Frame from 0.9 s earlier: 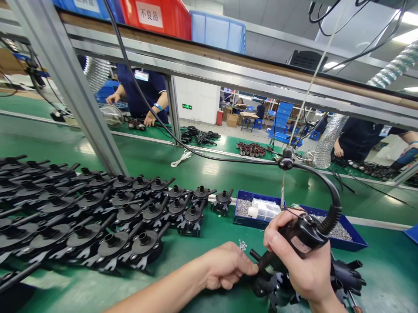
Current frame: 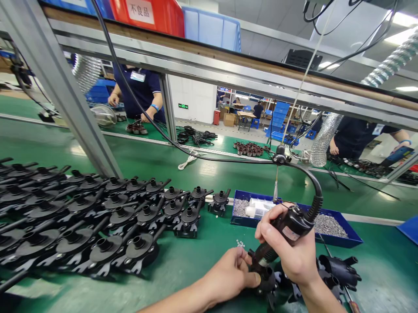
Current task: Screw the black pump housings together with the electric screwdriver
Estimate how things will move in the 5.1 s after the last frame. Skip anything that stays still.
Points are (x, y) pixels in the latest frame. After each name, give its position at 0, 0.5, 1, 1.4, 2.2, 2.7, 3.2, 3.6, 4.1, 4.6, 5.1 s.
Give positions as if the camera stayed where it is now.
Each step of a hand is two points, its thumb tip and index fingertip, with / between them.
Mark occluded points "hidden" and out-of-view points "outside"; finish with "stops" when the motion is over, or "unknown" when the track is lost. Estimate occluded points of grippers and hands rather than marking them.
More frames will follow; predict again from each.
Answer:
black electric screwdriver: (285, 235) (299, 244) (291, 242) (279, 244) (309, 244) (301, 229) (295, 228) (301, 228) (304, 246) (297, 248) (292, 239)
black pump housing: (265, 281) (260, 272) (255, 269) (254, 272) (255, 269) (265, 265) (267, 264) (265, 268) (266, 266) (264, 265) (264, 271)
left hand: (265, 285)/(253, 267) (264, 287)/(260, 237) (268, 287)/(264, 238) (269, 285)/(269, 242) (262, 283)/(259, 237) (259, 277)/(251, 234) (262, 278)/(253, 235) (262, 279)/(253, 236) (263, 280)/(256, 235) (266, 279)/(260, 237) (268, 288)/(257, 241)
right hand: (265, 222)/(270, 224) (282, 224)/(290, 225) (271, 230)/(277, 229) (256, 236)/(260, 241) (290, 232)/(297, 231) (282, 219)/(286, 220) (272, 226)/(279, 227) (283, 218)/(288, 220) (281, 248)/(287, 242) (272, 257)/(278, 252) (273, 236)/(278, 234)

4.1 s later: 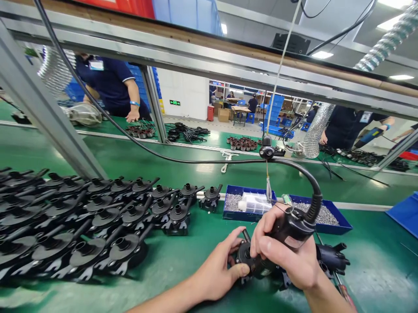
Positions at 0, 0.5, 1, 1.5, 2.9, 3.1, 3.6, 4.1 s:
black electric screwdriver: (286, 237) (280, 239) (276, 230) (271, 223) (268, 244) (269, 243) (297, 232) (281, 209)
black pump housing: (248, 259) (246, 259) (247, 260) (253, 268) (252, 274) (248, 272) (254, 272) (246, 264)
left hand: (253, 271)/(248, 228) (255, 270)/(251, 230) (256, 279)/(248, 234) (260, 289)/(248, 238) (262, 293)/(258, 243) (262, 292)/(255, 240) outside/(248, 229) (253, 271)/(232, 228)
right hand: (263, 240)/(269, 234) (255, 250)/(262, 244) (257, 228)/(262, 226) (251, 216)/(257, 216) (243, 249)/(249, 247) (246, 246)/(252, 245) (281, 214)/(287, 216) (267, 201)/(272, 204)

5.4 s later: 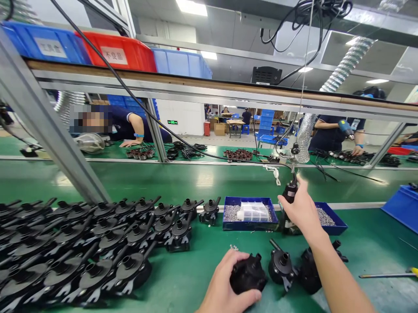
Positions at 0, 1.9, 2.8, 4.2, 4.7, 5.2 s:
black electric screwdriver: (289, 198) hidden (266, 232) (263, 229) (257, 229) (259, 232)
black pump housing: (131, 270) (248, 273) (251, 285) (258, 282) (257, 283) (256, 285)
left hand: (257, 294)/(249, 260) (256, 285)/(252, 270) (232, 275)/(231, 275) (251, 283)/(242, 270) unknown

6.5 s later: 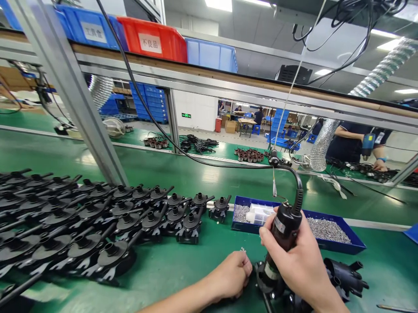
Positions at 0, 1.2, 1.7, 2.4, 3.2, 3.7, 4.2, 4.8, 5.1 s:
black electric screwdriver: (281, 241) (269, 222) (264, 212) (264, 219) (301, 231) (301, 240) (294, 242) (290, 242) (289, 241)
left hand: (250, 270)/(247, 275) (247, 306)/(256, 310) (252, 273)/(251, 285) (260, 277)/(247, 281) (271, 293)/(256, 288) (239, 286)/(244, 286) (252, 274)/(248, 277) (266, 288)/(254, 282) (270, 294)/(253, 280)
right hand: (263, 225)/(271, 218) (276, 234)/(279, 230) (275, 260)/(265, 260) (264, 208)/(271, 191) (286, 225)/(291, 222) (287, 236)/(293, 225) (280, 241)/(286, 228) (272, 239)/(279, 230) (272, 234)/(277, 230)

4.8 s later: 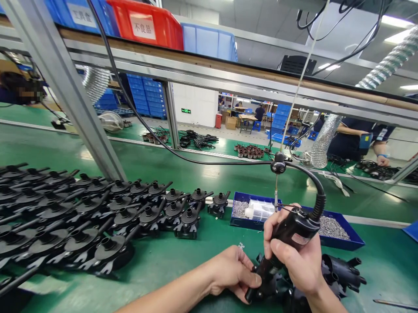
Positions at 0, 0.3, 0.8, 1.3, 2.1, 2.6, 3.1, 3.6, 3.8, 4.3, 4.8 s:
black electric screwdriver: (289, 239) (289, 238) (274, 234) (273, 236) (288, 241) (288, 243) (287, 242) (285, 243) (287, 241) (286, 241) (291, 241)
black pump housing: (266, 283) (265, 284) (263, 287) (261, 286) (259, 293) (259, 293) (259, 293) (259, 293) (259, 293) (259, 293) (261, 296)
left hand: (264, 284)/(252, 278) (268, 290)/(251, 275) (265, 292)/(250, 276) (265, 290)/(254, 271) (238, 240)/(239, 247) (245, 259)/(244, 264) (252, 278)/(243, 273) (259, 274)/(242, 271) (250, 281)/(245, 277) (246, 283)/(246, 279) (263, 306)/(247, 286)
right hand: (271, 236)/(278, 227) (271, 231)/(277, 227) (255, 221)/(262, 219) (255, 224)/(260, 223) (266, 236)/(270, 234) (266, 239)/(270, 232) (265, 240)/(268, 233) (262, 239)/(267, 233) (264, 238)/(268, 229) (263, 240)/(267, 232) (269, 236)/(273, 234)

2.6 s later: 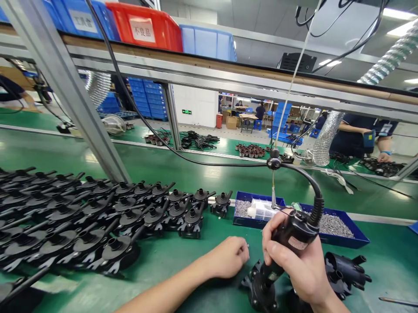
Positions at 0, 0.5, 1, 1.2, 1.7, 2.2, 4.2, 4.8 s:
black electric screwdriver: (291, 242) (289, 240) (286, 241) (288, 239) (288, 240) (292, 239) (279, 240) (298, 235)
black pump housing: (263, 291) (263, 291) (263, 291) (263, 291) (263, 291) (265, 294) (265, 272) (265, 272)
left hand: (249, 257)/(248, 263) (256, 276)/(247, 271) (263, 272)/(246, 269) (254, 279)/(249, 275) (250, 282)/(250, 278) (267, 304)/(251, 284) (252, 257)/(248, 259) (240, 242)/(243, 248)
right hand: (269, 238)/(272, 231) (268, 239)/(270, 231) (265, 237)/(269, 232) (267, 236)/(271, 228) (266, 239)/(270, 231) (272, 235)/(276, 232) (260, 234)/(264, 224) (281, 226)/(288, 223)

